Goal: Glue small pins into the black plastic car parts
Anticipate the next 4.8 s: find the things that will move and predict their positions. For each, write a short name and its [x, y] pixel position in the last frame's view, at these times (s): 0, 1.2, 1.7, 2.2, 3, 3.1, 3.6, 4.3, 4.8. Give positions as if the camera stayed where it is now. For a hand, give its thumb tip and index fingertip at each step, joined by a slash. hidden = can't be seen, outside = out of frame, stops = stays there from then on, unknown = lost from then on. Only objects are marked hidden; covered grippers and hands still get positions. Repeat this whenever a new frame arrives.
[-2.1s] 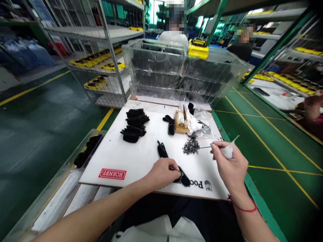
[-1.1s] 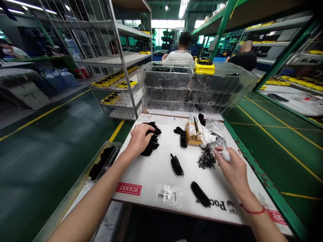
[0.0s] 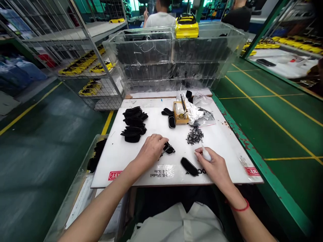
white glue bottle: [206, 155] [212, 159] [213, 161] [214, 162] [213, 160] [212, 161] [213, 161] [204, 162] [205, 147]
black plastic car part: [168, 148] [186, 159] [186, 157] [187, 158] [189, 161] [189, 161] [188, 159] [185, 159] [180, 161]
left hand: [164, 146]/[169, 142] [189, 158]/[186, 152] [191, 160]/[187, 151] [191, 163]/[187, 152] [195, 164]/[189, 153] [195, 164]/[188, 153] [194, 163]/[189, 153] [191, 161]/[187, 154] [184, 160]/[180, 157]
right hand: [197, 154]/[196, 153] [198, 158]/[197, 155] [199, 160]/[199, 161] [200, 163]/[199, 162] [200, 162]/[200, 164] [199, 161]/[199, 163] [199, 162]/[198, 162] [198, 162]/[195, 161] [199, 148]/[198, 148]

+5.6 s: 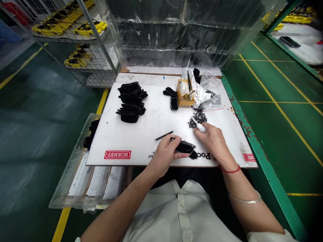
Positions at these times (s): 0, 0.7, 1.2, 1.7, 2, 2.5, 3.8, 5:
white glue bottle: [200, 127] [208, 141] [214, 143] [215, 145] [218, 145] [211, 147] [211, 148] [232, 154]
black plastic car part: [184, 147] [190, 153] [193, 156] [198, 158] [200, 157] [192, 150] [200, 164] [195, 150]
left hand: [180, 137]/[183, 141] [195, 142]/[196, 147] [194, 141]/[195, 147] [199, 143]/[199, 149] [200, 145]/[198, 148] [193, 149]/[190, 141] [199, 152]/[202, 151] [189, 145]/[191, 140]
right hand: [197, 129]/[199, 133] [197, 144]/[198, 149] [201, 145]/[200, 145] [203, 145]/[202, 146] [205, 144]/[205, 147] [198, 145]/[198, 146] [199, 152]/[199, 151] [220, 150]/[226, 144]

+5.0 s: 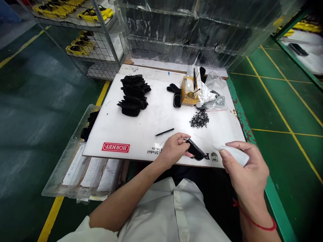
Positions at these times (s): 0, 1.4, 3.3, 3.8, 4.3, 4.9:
white glue bottle: [233, 155] [227, 156] hidden [219, 94] [245, 99] [219, 136]
black plastic car part: [195, 149] [194, 149] [194, 148] [189, 144] stops
thin metal pick tool: [195, 79] [195, 79] [195, 79] [195, 79] [214, 96] [194, 132]
left hand: [190, 144]/[191, 139] [190, 144]/[192, 140] [188, 142]/[190, 139] [185, 139]/[186, 135] stops
right hand: [221, 150]/[227, 145] [220, 146]/[218, 146] unknown

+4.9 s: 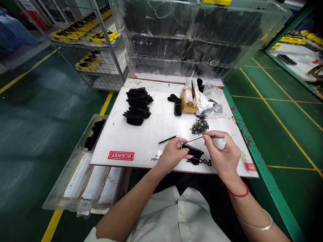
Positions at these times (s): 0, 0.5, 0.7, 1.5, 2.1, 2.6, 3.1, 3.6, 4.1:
white glue bottle: [219, 143] [228, 142] [245, 129] [209, 104] [239, 164] [234, 171] stops
thin metal pick tool: [195, 139] [199, 138] [215, 125] [195, 93] [193, 91] stops
right hand: [206, 137]/[206, 134] [212, 136]/[213, 132] [226, 121]/[228, 119] [202, 102]/[202, 99] [224, 160]/[229, 153] [222, 164]/[222, 161] stops

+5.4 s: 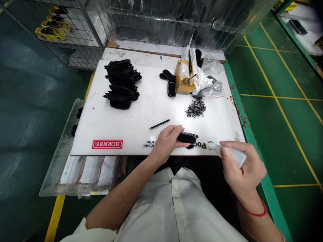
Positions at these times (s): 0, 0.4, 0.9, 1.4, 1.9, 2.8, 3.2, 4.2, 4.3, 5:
white glue bottle: [234, 156] [223, 152] [219, 150] [219, 150] [219, 150] [242, 145] [226, 128] [211, 113] [214, 113] [216, 126]
black plastic car part: [186, 138] [186, 138] [186, 138] [186, 138] [186, 138] [186, 138] [185, 137] [188, 142] [187, 142] [198, 147]
left hand: [182, 126]/[186, 131] [179, 124]/[186, 131] [179, 123]/[186, 130] [179, 124]/[186, 130] [179, 124]/[186, 131] [179, 124]/[186, 130] [180, 125]/[185, 131] [187, 131]/[188, 136] [186, 131]/[188, 136] [200, 131]/[198, 139]
right hand: [221, 149]/[222, 145] [212, 145]/[212, 142] [208, 144]/[208, 140] [209, 144]/[209, 141] [208, 144]/[208, 140] [240, 139]/[235, 134] [216, 131]/[223, 128] [206, 114]/[206, 118] [208, 114]/[207, 118] [203, 130]/[201, 130]

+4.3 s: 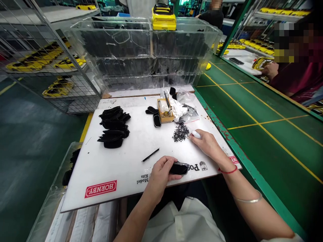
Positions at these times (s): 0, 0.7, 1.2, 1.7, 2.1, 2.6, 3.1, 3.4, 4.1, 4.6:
white glue bottle: [196, 134] [196, 148] [200, 153] [199, 154] [211, 163] [202, 165] [200, 162] [202, 163] [208, 167] [207, 168]
black plastic car part: [178, 169] [186, 172] [186, 176] [185, 173] [181, 168] [181, 169] [179, 168] [182, 167] [186, 166] [185, 165]
left hand: [174, 158]/[178, 162] [183, 156]/[186, 164] [183, 159]/[185, 168] [181, 157]/[185, 165] [176, 155]/[181, 162] [174, 157]/[180, 162] [172, 158]/[178, 162] [182, 167]/[183, 161] [189, 168]/[192, 169] [189, 169]/[192, 169]
right hand: [191, 136]/[192, 140] [186, 155]/[187, 154] [189, 160]/[188, 158] [189, 158]/[190, 158] [199, 166]/[201, 168] [194, 167]/[195, 168] [189, 165]/[189, 163] [190, 165]/[190, 163] [196, 170]/[194, 164] [195, 170]/[193, 164]

